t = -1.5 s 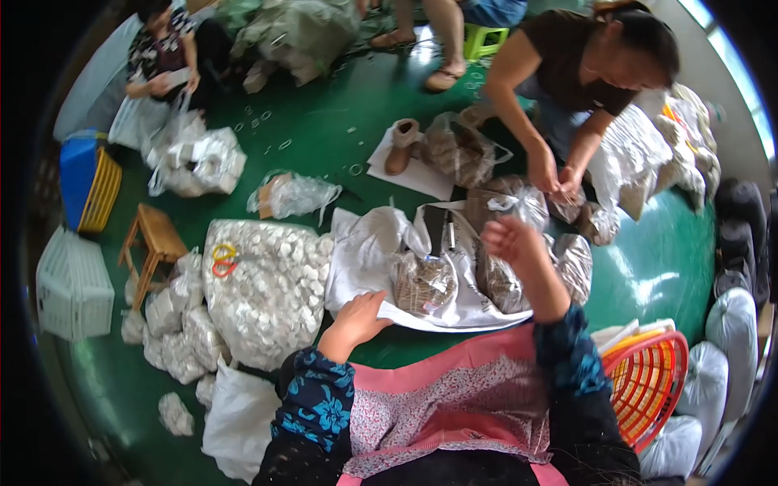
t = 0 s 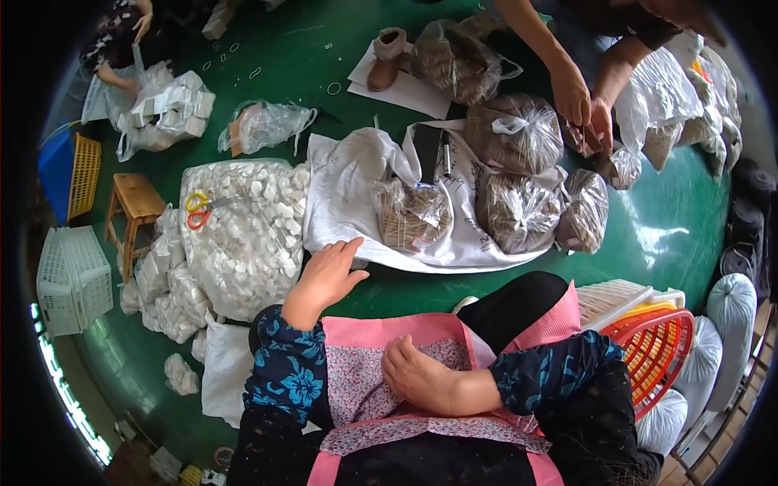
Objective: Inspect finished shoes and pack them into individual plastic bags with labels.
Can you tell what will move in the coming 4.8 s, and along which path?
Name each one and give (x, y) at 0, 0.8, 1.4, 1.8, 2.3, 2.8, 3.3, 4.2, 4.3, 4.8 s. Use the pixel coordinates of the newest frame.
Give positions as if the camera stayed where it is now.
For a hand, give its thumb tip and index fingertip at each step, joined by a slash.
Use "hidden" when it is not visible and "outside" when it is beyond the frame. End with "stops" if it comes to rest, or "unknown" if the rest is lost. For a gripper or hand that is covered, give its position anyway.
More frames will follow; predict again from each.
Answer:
right hand: (398, 380)/(394, 356) (396, 381)/(394, 358) (395, 366)/(397, 355) (599, 125)/(601, 121) (585, 132)/(583, 124) (582, 128)/(581, 125) (473, 258)/(475, 244) (566, 129)/(561, 137) (571, 124)/(554, 139) (428, 148)/(438, 142)

